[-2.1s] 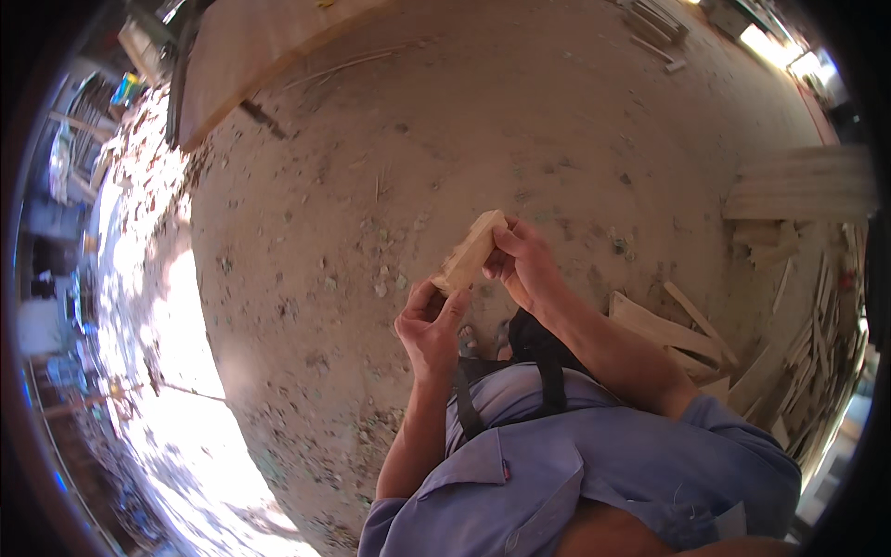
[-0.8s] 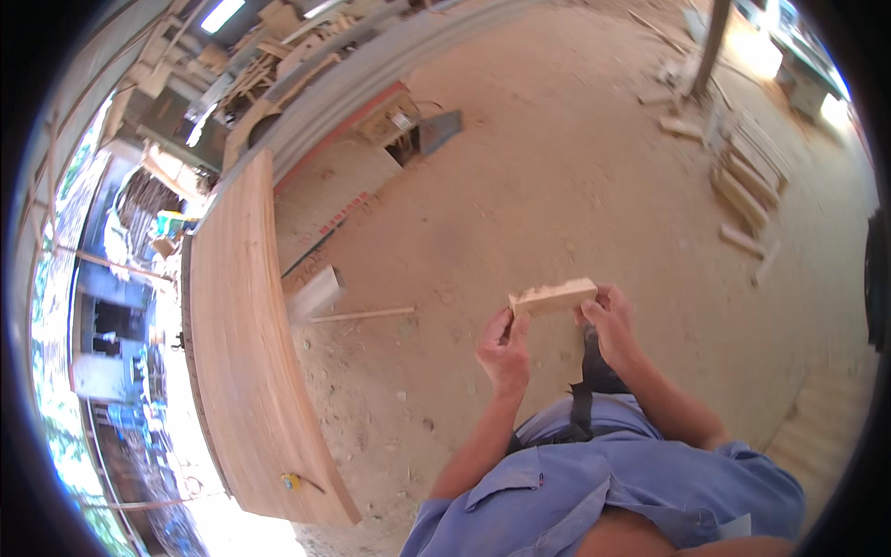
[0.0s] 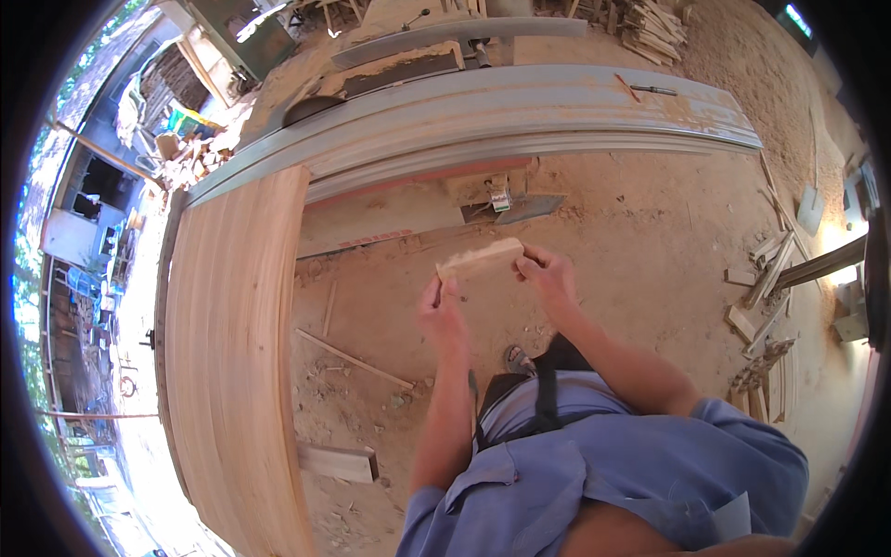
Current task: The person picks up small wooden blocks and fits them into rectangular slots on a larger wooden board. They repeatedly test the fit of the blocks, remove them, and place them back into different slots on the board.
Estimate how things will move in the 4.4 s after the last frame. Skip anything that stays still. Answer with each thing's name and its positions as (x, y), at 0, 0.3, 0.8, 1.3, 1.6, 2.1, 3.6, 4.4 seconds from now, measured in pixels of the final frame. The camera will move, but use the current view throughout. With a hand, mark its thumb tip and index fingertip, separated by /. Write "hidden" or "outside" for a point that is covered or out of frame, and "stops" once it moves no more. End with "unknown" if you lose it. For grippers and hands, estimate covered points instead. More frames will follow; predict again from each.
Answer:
short wooden block with a rough edge: (480, 259) (416, 162) (377, 116) (374, 109) (371, 107) (367, 106) (363, 106) (357, 107)
left hand: (451, 279)/(450, 271) (395, 180)/(388, 176) (360, 124)/(357, 127) (356, 117)/(352, 121) (354, 114)/(351, 119) (351, 113)/(348, 117) (347, 114)/(345, 117) (340, 114)/(339, 118)
right hand: (523, 258)/(515, 254) (449, 161)/(448, 163) (400, 114)/(404, 116) (393, 107)/(397, 108) (389, 104)/(393, 105) (387, 103)/(390, 104) (384, 109)/(386, 103) (378, 111)/(378, 102)

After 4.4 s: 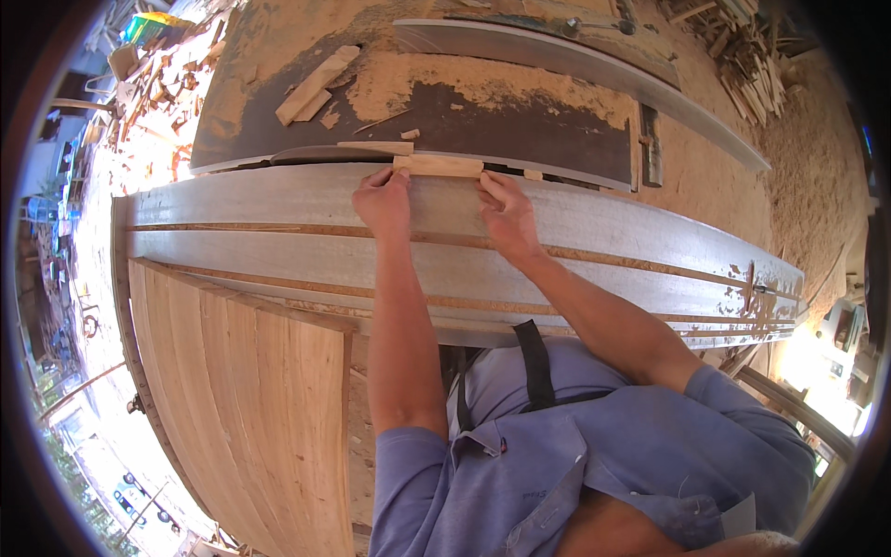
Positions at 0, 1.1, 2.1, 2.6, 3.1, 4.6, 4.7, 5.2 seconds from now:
short wooden block with a rough edge: (439, 166) (426, 165) (406, 164) (391, 168) (400, 163) (383, 347) (396, 396) (449, 542)
left hand: (403, 170)/(397, 170) (390, 171)/(385, 168) (369, 168)/(365, 168) (354, 172)/(351, 171) (365, 167)/(361, 166) (334, 341)/(338, 329) (343, 396)/(339, 382) (445, 549)/(437, 541)
right hand: (483, 202)/(481, 173) (466, 218)/(464, 187) (448, 219)/(442, 190) (426, 226)/(425, 191) (435, 220)/(439, 182) (444, 395)/(429, 399) (453, 408)/(442, 404) (471, 537)/(452, 537)

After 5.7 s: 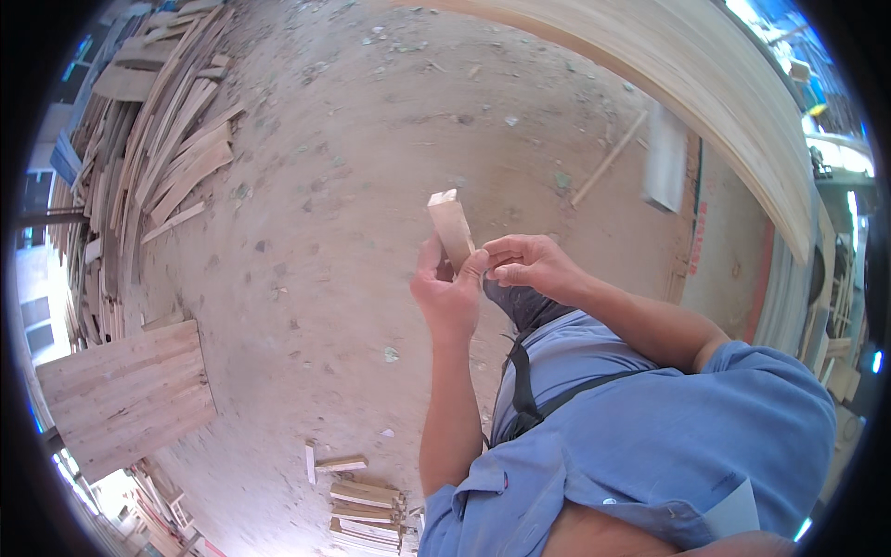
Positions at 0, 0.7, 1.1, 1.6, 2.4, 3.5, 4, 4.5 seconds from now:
short wooden block with a rough edge: (452, 234) (218, 85) outside outside outside stops
left hand: (483, 253)/(459, 228) (229, 107)/(224, 106) (235, 11)/(233, 7) outside outside outside stops
right hand: (497, 272)/(481, 251) (224, 83)/(230, 67) outside outside outside outside outside outside

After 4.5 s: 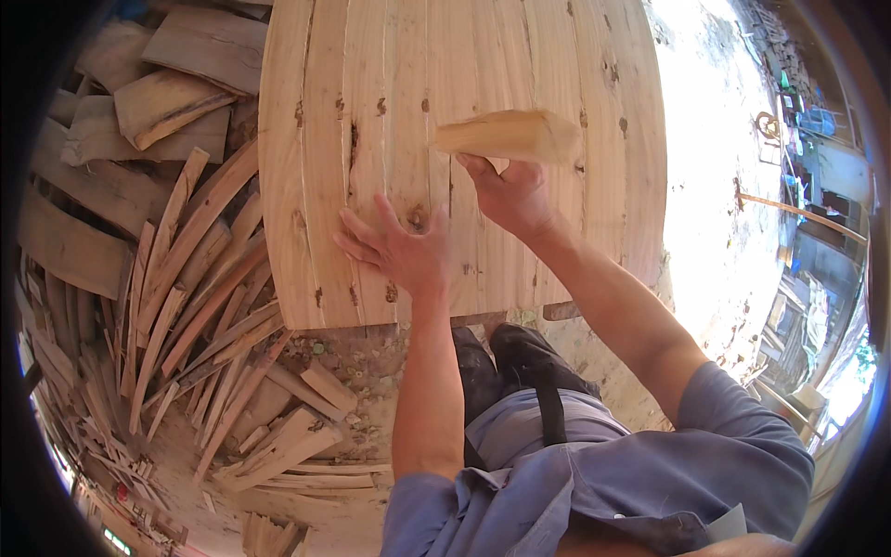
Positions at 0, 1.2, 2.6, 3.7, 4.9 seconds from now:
longer smooth wooden block: (504, 136) (533, 165) (560, 247) (615, 367) (567, 331)
left hand: (440, 209)/(376, 195) (425, 181)/(438, 144) (462, 286)/(449, 243) (600, 343)/(601, 326) (569, 319)/(563, 303)
right hand: (460, 155)/(466, 133) (545, 214)/(562, 195) (555, 297)/(554, 295) (607, 392)/(617, 367) (571, 387)/(573, 358)

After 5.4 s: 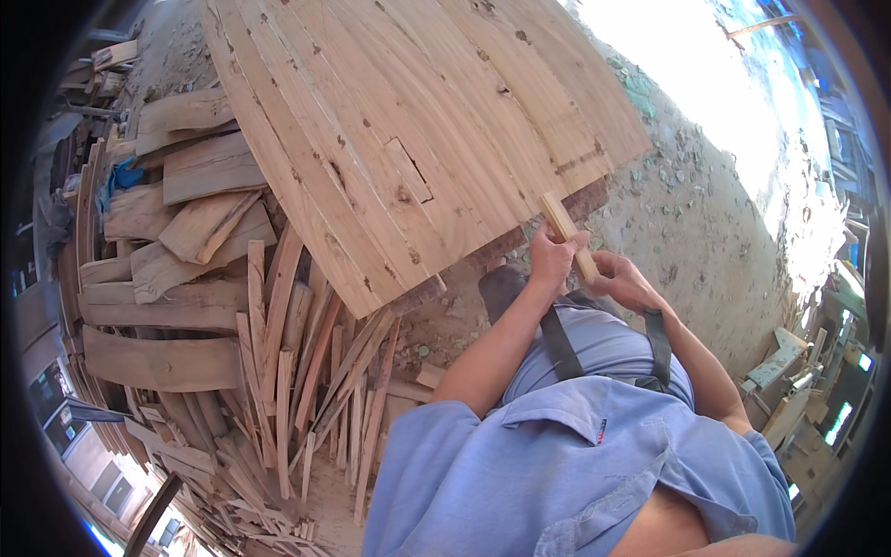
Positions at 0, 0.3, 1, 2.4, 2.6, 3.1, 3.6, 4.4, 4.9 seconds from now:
longer smooth wooden block: (569, 238) (533, 214) (486, 175) (701, 311) (711, 378) (683, 485) (661, 529) (646, 533) (625, 533)
left hand: (584, 232)/(569, 223) (542, 200)/(527, 201) (513, 189)/(469, 171) (693, 322)/(695, 310) (707, 383)/(709, 375) (688, 482)/(682, 485) (662, 532)/(661, 529) (678, 500)/(681, 493) (673, 496)/(675, 491)
right hand: (588, 282)/(581, 263) (601, 289)/(599, 265) (629, 325)/(629, 313) (736, 513)/(741, 510) (722, 534)/(735, 532) (660, 514)/(660, 511) (661, 528)/(660, 524) (647, 535)/(647, 530) (628, 532)/(627, 530)

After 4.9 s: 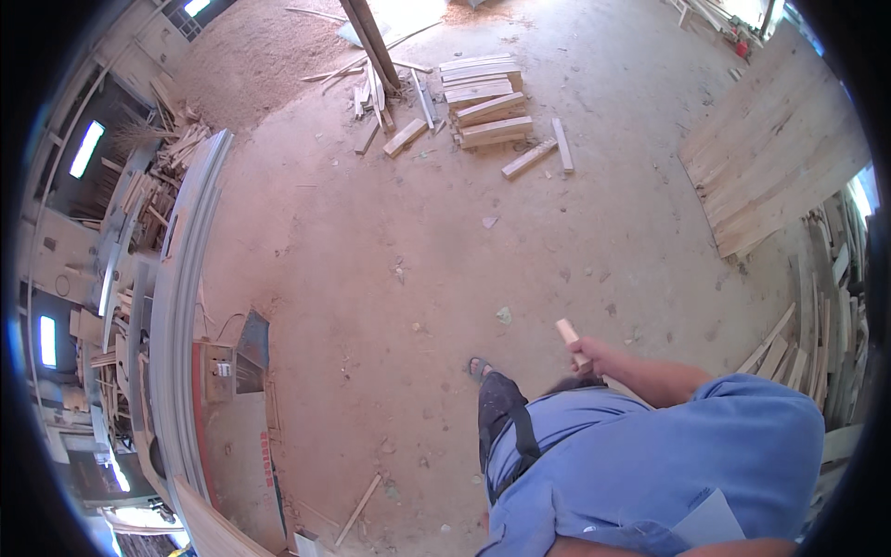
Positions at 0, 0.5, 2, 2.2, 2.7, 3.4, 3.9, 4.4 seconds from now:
longer smooth wooden block: (574, 344) (534, 294) hidden hidden hidden hidden hidden hidden
left hand: (488, 490)/(482, 493) (309, 345)/(295, 346) (266, 126)/(268, 132) (268, 105)/(267, 109) (259, 97)/(256, 104) (248, 122)/(250, 124) (262, 112)/(264, 115) (284, 112)/(283, 118)
right hand: (569, 350)/(572, 355) (535, 305)/(539, 310) (356, 105)/(361, 107) (329, 75)/(333, 77) (347, 85)/(351, 87) (311, 67)/(313, 70) (311, 75)/(314, 78) (347, 106)/(350, 109)

